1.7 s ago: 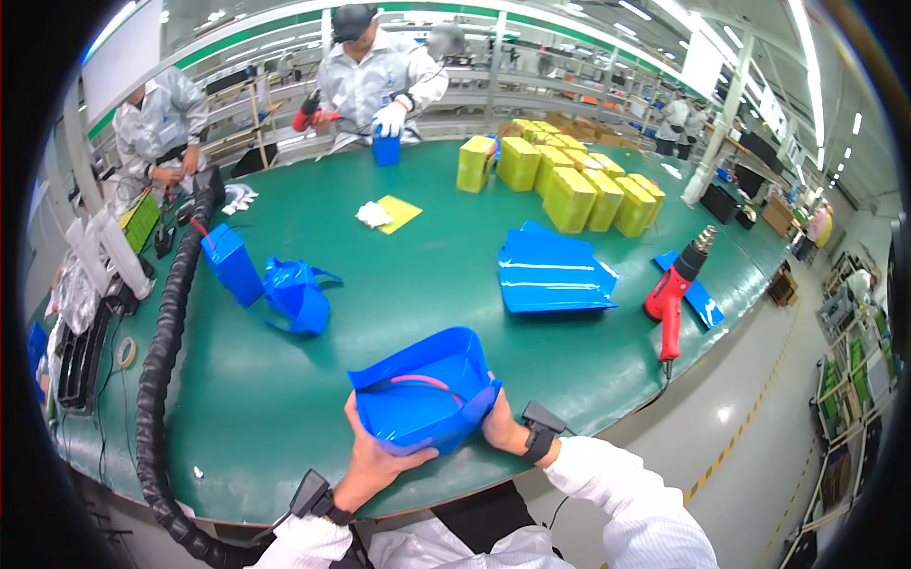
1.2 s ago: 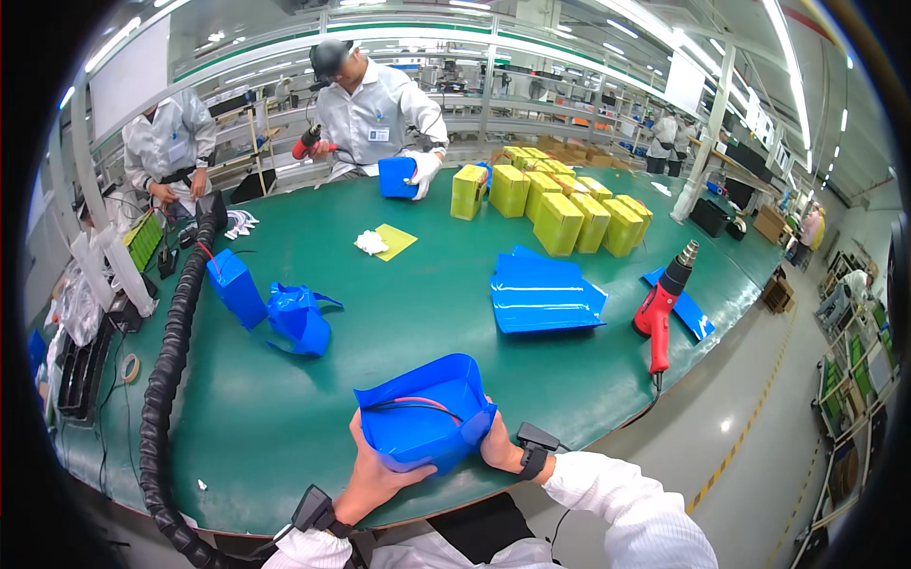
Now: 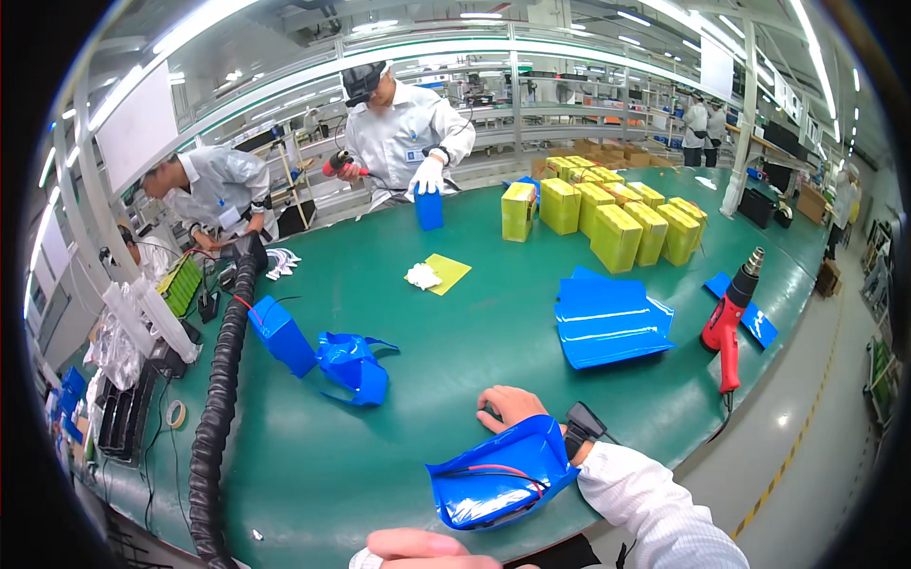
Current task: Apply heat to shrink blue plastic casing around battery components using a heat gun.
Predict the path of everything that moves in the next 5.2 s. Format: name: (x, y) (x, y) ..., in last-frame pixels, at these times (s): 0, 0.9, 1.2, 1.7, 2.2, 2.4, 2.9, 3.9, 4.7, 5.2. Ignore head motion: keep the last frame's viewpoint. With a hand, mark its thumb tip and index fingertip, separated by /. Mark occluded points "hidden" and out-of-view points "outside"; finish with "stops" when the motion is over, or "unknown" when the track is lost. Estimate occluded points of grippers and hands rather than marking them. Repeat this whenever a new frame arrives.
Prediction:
battery pack in loose blue shrink sleeve: (500, 477) (500, 477) (500, 477) (500, 477) (500, 477) (500, 477) (500, 477) (460, 413) (486, 420) (460, 419)
left hand: outside outside outside/(579, 560) outside unknown
right hand: (480, 416)/(484, 407) (483, 413)/(488, 404) (490, 387)/(490, 393) (467, 449)/(487, 435) (473, 503)/(462, 474) (504, 472)/(502, 457) (556, 467)/(544, 432) (471, 416)/(495, 361) (538, 478)/(534, 428) (511, 465)/(513, 420)

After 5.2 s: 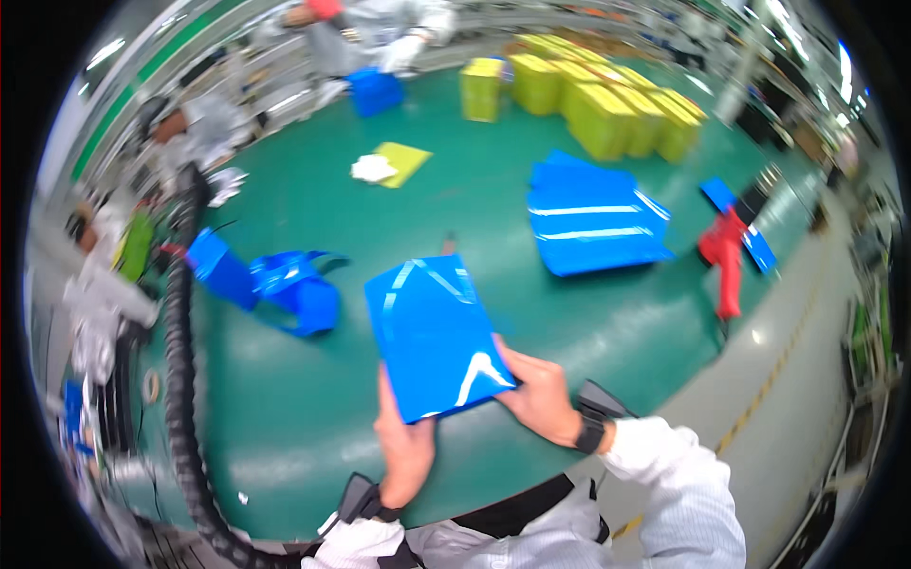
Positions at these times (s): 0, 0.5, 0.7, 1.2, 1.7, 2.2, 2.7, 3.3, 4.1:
battery pack in loose blue shrink sleeve: (437, 336) (462, 338) (473, 335) (483, 351) (523, 361) (523, 354) (476, 372) (463, 371) (459, 368)
left hand: (429, 405)/(390, 362) (459, 410)/(409, 369) (416, 394)/(380, 355) (431, 418)/(427, 400) (487, 434)/(459, 384) (490, 432)/(456, 378) (454, 444)/(436, 374) (440, 435)/(421, 382) (426, 429)/(409, 399)
right hand: (497, 388)/(498, 337) (507, 353)/(513, 300) (534, 324)/(554, 299) (556, 315)/(542, 312) (620, 356)/(588, 333) (628, 344)/(591, 330) (551, 384)/(532, 349) (519, 375)/(508, 360) (602, 368)/(599, 353)

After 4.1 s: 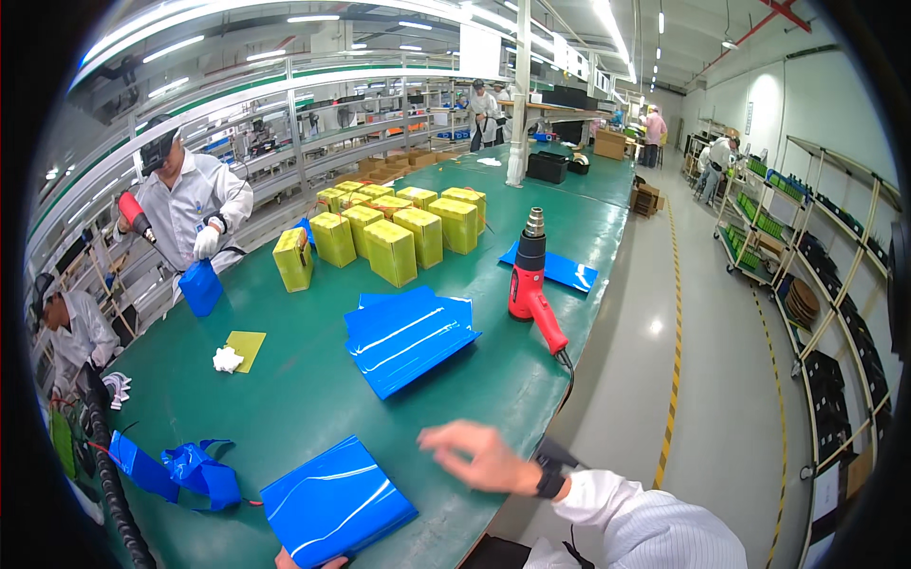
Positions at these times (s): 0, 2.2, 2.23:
battery pack in loose blue shrink sleeve: (336, 502) (307, 488) (307, 489)
red and black heat gun: (530, 282) (512, 420) (508, 422)
left hand: (342, 560)/(318, 543) (293, 533)/(282, 516) (292, 533)/(282, 516)
right hand: (444, 453)/(434, 443) (526, 451)/(526, 418) (526, 453)/(524, 420)

